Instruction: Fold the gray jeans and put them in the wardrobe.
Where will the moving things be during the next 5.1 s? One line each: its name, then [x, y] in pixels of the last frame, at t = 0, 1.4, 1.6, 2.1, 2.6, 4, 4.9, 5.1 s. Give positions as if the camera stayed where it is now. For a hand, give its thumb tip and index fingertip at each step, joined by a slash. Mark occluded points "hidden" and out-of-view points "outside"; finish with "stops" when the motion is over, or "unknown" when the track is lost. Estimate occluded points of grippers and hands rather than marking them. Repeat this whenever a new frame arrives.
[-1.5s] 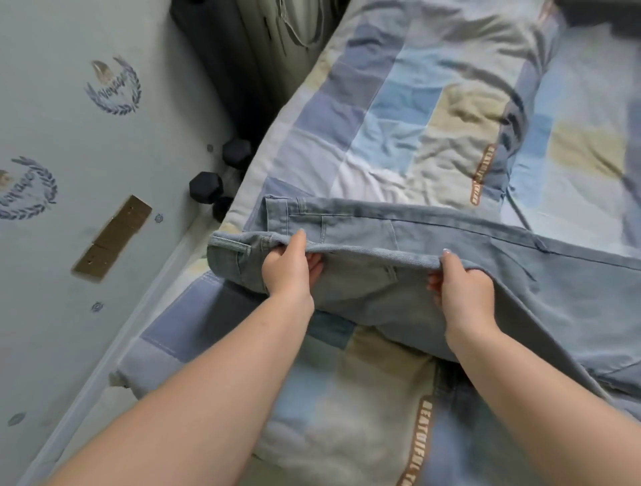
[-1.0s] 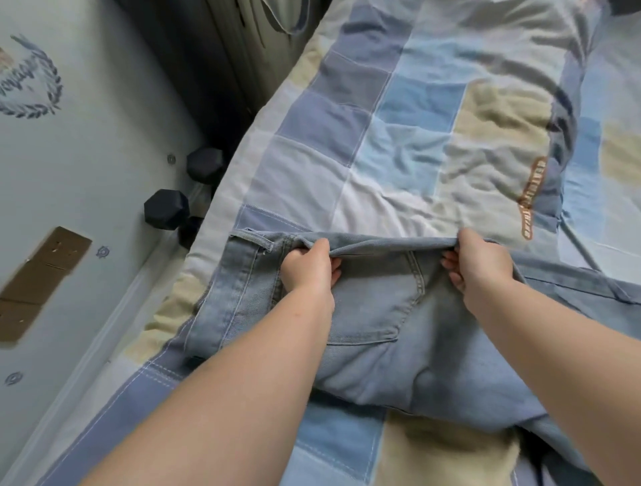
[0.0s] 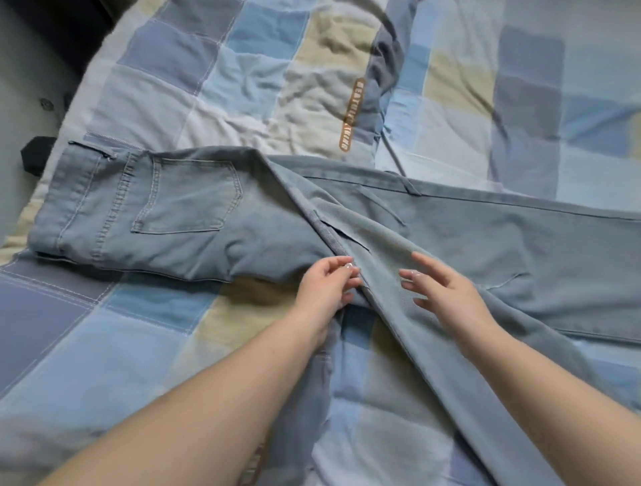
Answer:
gray jeans: [386, 240] [606, 277] outside [609, 296] [555, 265] [457, 313] [364, 288] [361, 292]
left hand: [350, 265]/[354, 261] outside outside outside [554, 345]/[589, 334] [373, 344]/[376, 350] [270, 334]/[275, 341] [256, 340]/[260, 345]
right hand: [407, 272]/[408, 248] outside outside outside outside [426, 373]/[440, 376] [308, 356]/[307, 341] [296, 362]/[299, 369]

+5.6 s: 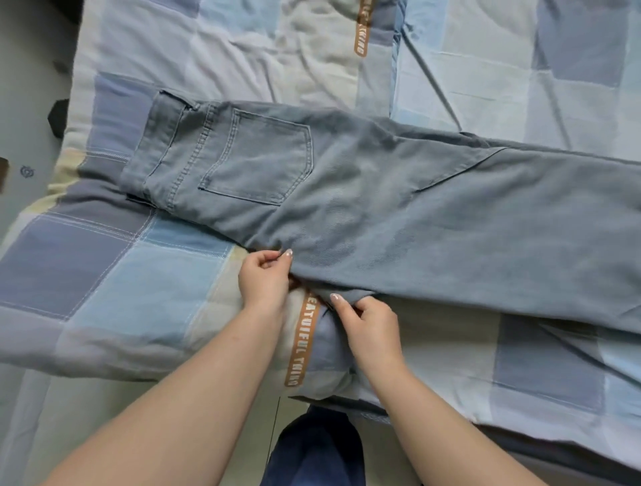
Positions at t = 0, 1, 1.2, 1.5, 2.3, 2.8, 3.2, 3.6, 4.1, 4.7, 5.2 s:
gray jeans: [391, 215] [311, 202] [309, 200] [294, 208] [443, 216] outside outside [637, 235] outside outside [605, 249]
left hand: [291, 246]/[283, 250] [142, 147]/[136, 149] [134, 150]/[118, 147] [179, 182]/[183, 185] [448, 143]/[467, 114] outside outside outside outside outside [483, 239]/[451, 202]
right hand: [335, 293]/[346, 324] [296, 99]/[303, 100] [279, 114]/[301, 89] [247, 141]/[270, 108] [444, 116]/[450, 106] outside outside outside outside outside outside

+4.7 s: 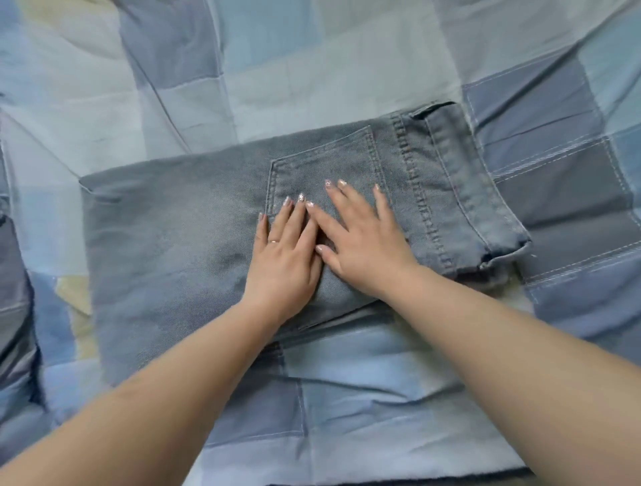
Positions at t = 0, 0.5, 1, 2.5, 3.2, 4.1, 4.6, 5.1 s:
gray jeans: [280, 225] [279, 247] [261, 252] [390, 189] [411, 223] [400, 213] [399, 312] hidden
left hand: [321, 252]/[312, 218] [137, 300]/[94, 274] [109, 305]/[115, 298] [515, 238]/[494, 182] [372, 169]/[340, 114] [323, 219]/[320, 221] [300, 282]/[297, 270] unknown
right hand: [318, 241]/[317, 202] [263, 187]/[284, 147] [210, 238]/[245, 209] [472, 199]/[472, 208] [404, 173]/[403, 120] [471, 194]/[469, 198] [507, 326]/[492, 314] unknown

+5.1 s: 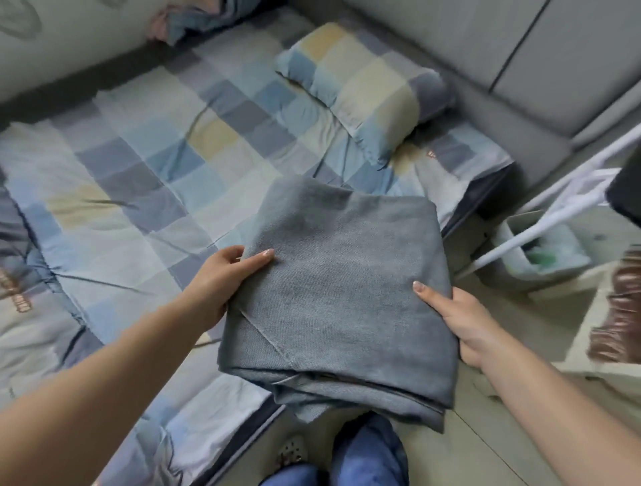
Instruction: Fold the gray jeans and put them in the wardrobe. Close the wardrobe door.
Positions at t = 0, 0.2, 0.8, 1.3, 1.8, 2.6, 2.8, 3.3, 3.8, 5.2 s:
gray jeans: [340, 301] [424, 314] hidden hidden hidden hidden hidden hidden hidden hidden
left hand: [279, 253]/[272, 257] [333, 229]/[325, 240] unknown
right hand: [409, 282]/[404, 287] [550, 315]/[518, 308] unknown

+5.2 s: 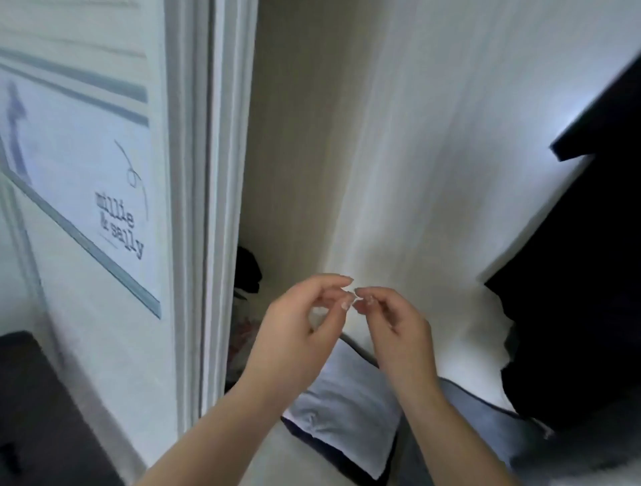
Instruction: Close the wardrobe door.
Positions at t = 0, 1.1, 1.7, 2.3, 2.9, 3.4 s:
sliding wardrobe door with giraffe picture: [95, 200] outside outside outside hidden hidden
left hand: [347, 297]/[357, 285] [190, 167]/[136, 31] [292, 227]/[274, 111] outside unknown
right hand: [365, 301]/[353, 296] [130, 23]/outside [272, 45]/outside unknown

